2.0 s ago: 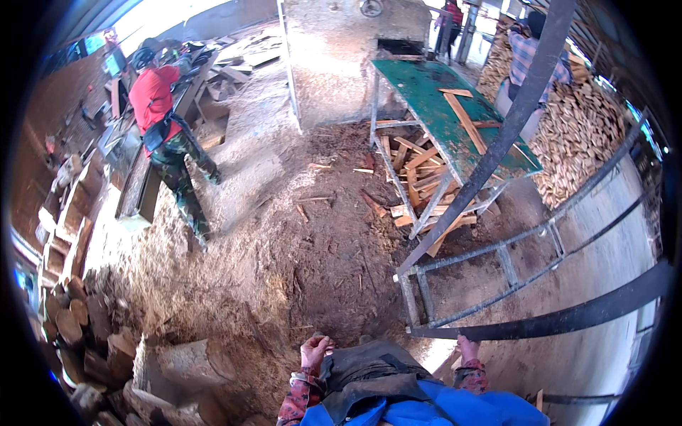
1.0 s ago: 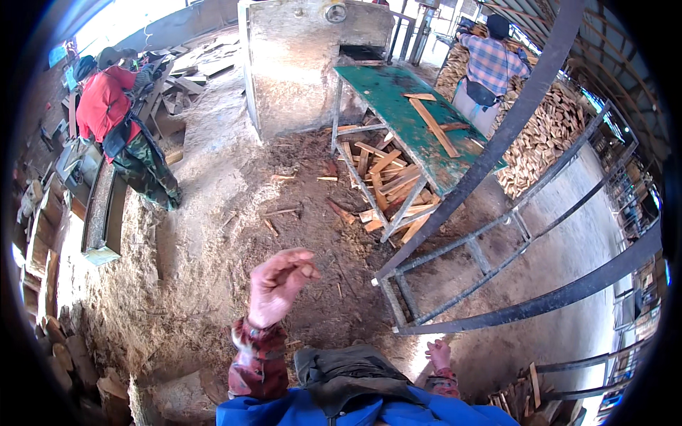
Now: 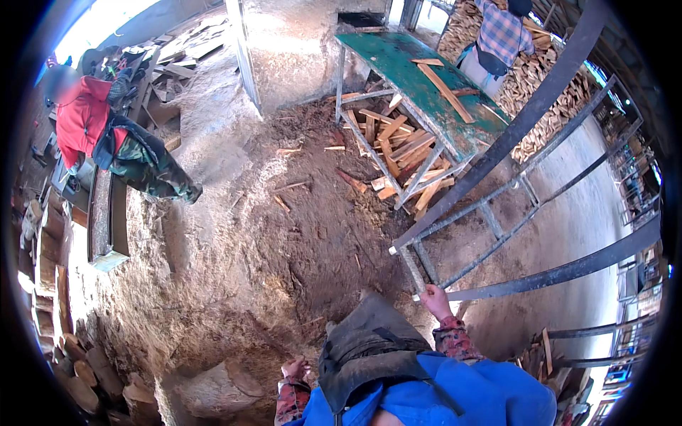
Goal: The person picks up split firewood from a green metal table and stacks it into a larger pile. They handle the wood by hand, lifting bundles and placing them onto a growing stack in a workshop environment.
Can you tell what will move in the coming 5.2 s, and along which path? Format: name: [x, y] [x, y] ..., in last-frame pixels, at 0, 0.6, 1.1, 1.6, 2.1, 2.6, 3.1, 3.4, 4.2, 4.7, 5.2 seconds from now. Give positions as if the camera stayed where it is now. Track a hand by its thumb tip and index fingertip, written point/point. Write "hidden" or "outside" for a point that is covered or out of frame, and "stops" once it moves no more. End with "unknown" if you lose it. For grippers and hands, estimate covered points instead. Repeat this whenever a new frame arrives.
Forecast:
short tapered pale wood piece: [427, 62] [427, 62] [427, 62] [427, 62] [427, 62] [427, 62] [427, 62] [427, 62] [427, 59] [390, 46] [380, 50]
left hand: [302, 358]/[304, 360] [303, 314]/[304, 316] [299, 281]/[299, 285] [273, 196]/[273, 200] [282, 162]/[281, 163] [300, 140]/[300, 143] [304, 122]/[303, 127] [294, 106]/[292, 107] [306, 91]/[305, 93] [356, 51]/[356, 54] [370, 59]/[369, 61]
right hand: [422, 294]/[426, 287] [407, 235]/[410, 232] [388, 194]/[392, 193] [374, 160]/[380, 161] [385, 116]/[389, 118] [397, 81]/[401, 82] [402, 81]/[407, 82] [401, 68]/[406, 69] [415, 69]/[423, 64] [377, 60]/[385, 53] [373, 60]/[379, 55]

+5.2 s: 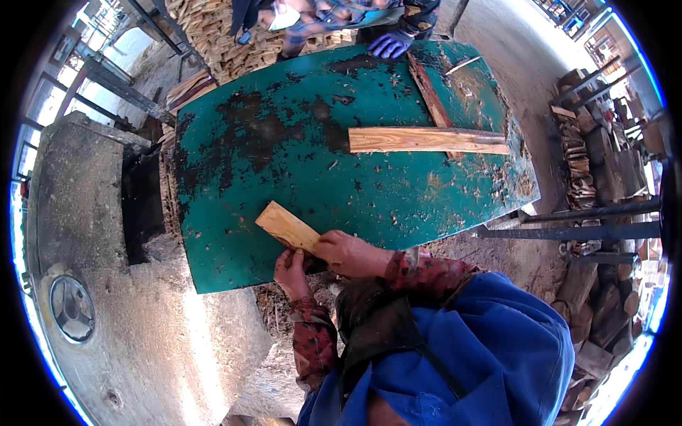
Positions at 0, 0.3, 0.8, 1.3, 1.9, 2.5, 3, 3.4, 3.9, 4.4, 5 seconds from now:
short tapered pale wood piece: [293, 231] [302, 238] [301, 238] [303, 239] [303, 238] [301, 238] [302, 241] [298, 253] [271, 237] [277, 238] [249, 253]
long pale wood plank: [429, 140] [429, 140] [429, 147] [441, 159] [472, 150] stops
narrow dark bark strip: [433, 102] [433, 102] [433, 102] [433, 102] [435, 115] [411, 147] [323, 219] [312, 251] [305, 253] [307, 251] [274, 264]
left hand: [298, 249]/[294, 247] [296, 252]/[291, 251] [296, 251]/[291, 252] [296, 252]/[291, 252] [295, 253]/[291, 253] [297, 252]/[292, 251] [302, 253]/[296, 250] [293, 259]/[286, 258] [277, 249]/[276, 249] [282, 242]/[280, 247] [266, 253]/[265, 254]
right hand: [335, 262]/[319, 243] [387, 177]/[387, 158] [425, 156]/[430, 132] [442, 163]/[443, 151] [436, 149]/[447, 126] [430, 185]/[425, 177] [379, 233]/[365, 221] [370, 251]/[352, 237] [362, 250]/[340, 238] [364, 250]/[348, 236] [308, 266]/[288, 250]

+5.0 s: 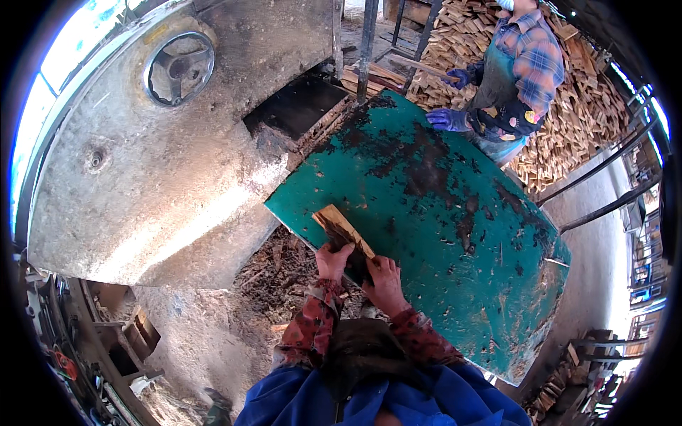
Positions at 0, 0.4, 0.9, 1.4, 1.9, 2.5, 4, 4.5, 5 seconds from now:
short tapered pale wood piece: [345, 230] [349, 231] [349, 229] [350, 229] [346, 228] [346, 227] [321, 214] stops
narrow dark bark strip: [352, 256] [353, 257] [357, 257] [359, 257] [353, 255] [353, 254] [329, 246] [330, 247] [336, 250]
left hand: [352, 244]/[347, 242] [353, 246]/[348, 244] [354, 245]/[350, 244] [355, 245]/[350, 244] [349, 248]/[346, 244] [348, 247]/[345, 244] [325, 237]/[322, 235] stops
right hand: [368, 283]/[370, 259] [370, 280]/[370, 259] [370, 280]/[371, 259] [369, 280]/[372, 258] [365, 281]/[370, 259] [365, 283]/[368, 258] [336, 271]/[342, 246] [337, 270]/[342, 249] [342, 260]/[346, 243]

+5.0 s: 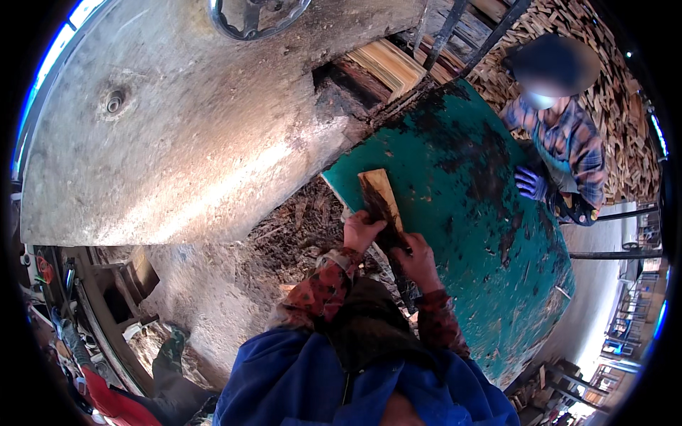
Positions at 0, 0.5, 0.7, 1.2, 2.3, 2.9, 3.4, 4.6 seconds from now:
short tapered pale wood piece: [383, 196] [387, 201] [386, 199] [385, 198] [364, 191] [362, 188] [358, 187] [354, 195]
narrow dark bark strip: [391, 239] [396, 247] [395, 246] [396, 244] [398, 255] hidden hidden hidden
reddish bark slab with a knot: [360, 80] [360, 80] [360, 80] [366, 88] [385, 191] [411, 222] [411, 232] [407, 235]
gray bark slab: hidden hidden hidden [490, 216] [490, 216] [490, 216] hidden [481, 296]
right hand: [396, 250]/[403, 234] [402, 174]/[410, 158] [394, 139]/[404, 117] [398, 138]/[407, 115] [429, 241]/[435, 246] [431, 286]/[438, 285] [460, 258]/[470, 235] [458, 283]/[468, 266]

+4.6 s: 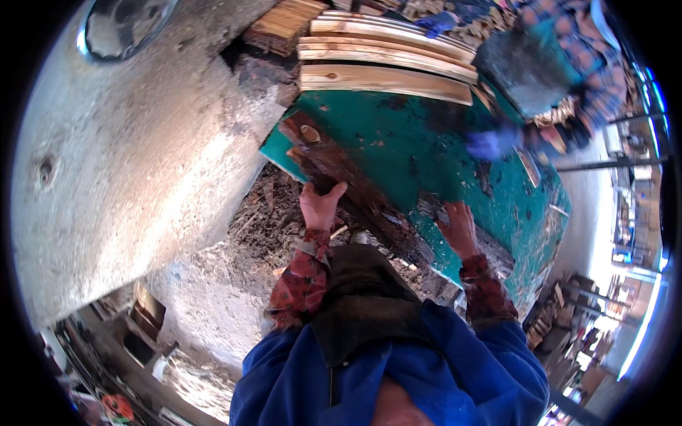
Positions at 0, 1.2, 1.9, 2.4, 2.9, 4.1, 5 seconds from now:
reddish bark slab with a knot: [357, 190] [358, 194] [357, 193] [359, 192] [356, 194] [342, 196] [351, 206]
gray bark slab: [467, 234] [452, 229] [452, 254] [460, 250] [373, 178] [304, 155] [308, 150]
dark bark slab with pale cut face: [464, 101] [464, 101] [446, 245] [446, 232] [396, 168] [339, 166] [338, 173]
long dark slab with orange cut face: hidden [294, 65] [294, 65] [294, 65] [294, 65] [278, 73] [348, 160]
right hand: [440, 224]/[446, 203] [449, 257]/[469, 227] [442, 278]/[468, 245] [447, 273]/[469, 255] [396, 206]/[419, 173] [327, 99]/[329, 86] [404, 207]/[407, 191]

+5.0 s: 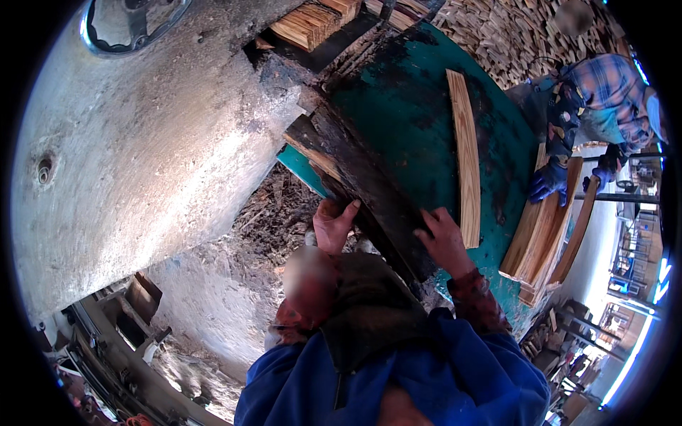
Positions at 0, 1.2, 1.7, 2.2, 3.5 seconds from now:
gray bark slab: [330, 165] [327, 161] [313, 174] [322, 158] [319, 156]
long dark slab with orange cut face: [375, 186] [378, 195] [370, 205] [360, 179] [351, 167]
long pale grained slat: [467, 158] [386, 164] [369, 175] [370, 168] [315, 108]
brown bark-edged slab: hidden [265, 46] [265, 46] [265, 46] [291, 62]
left hand: [355, 204]/[348, 205] [358, 200]/[350, 203] [357, 213]/[350, 208] [360, 197]/[349, 189] [359, 199]/[352, 191]
right hand: [420, 232]/[425, 215] [421, 213]/[425, 184] [415, 221]/[414, 192] [417, 198]/[416, 174] [312, 67]/[316, 63]

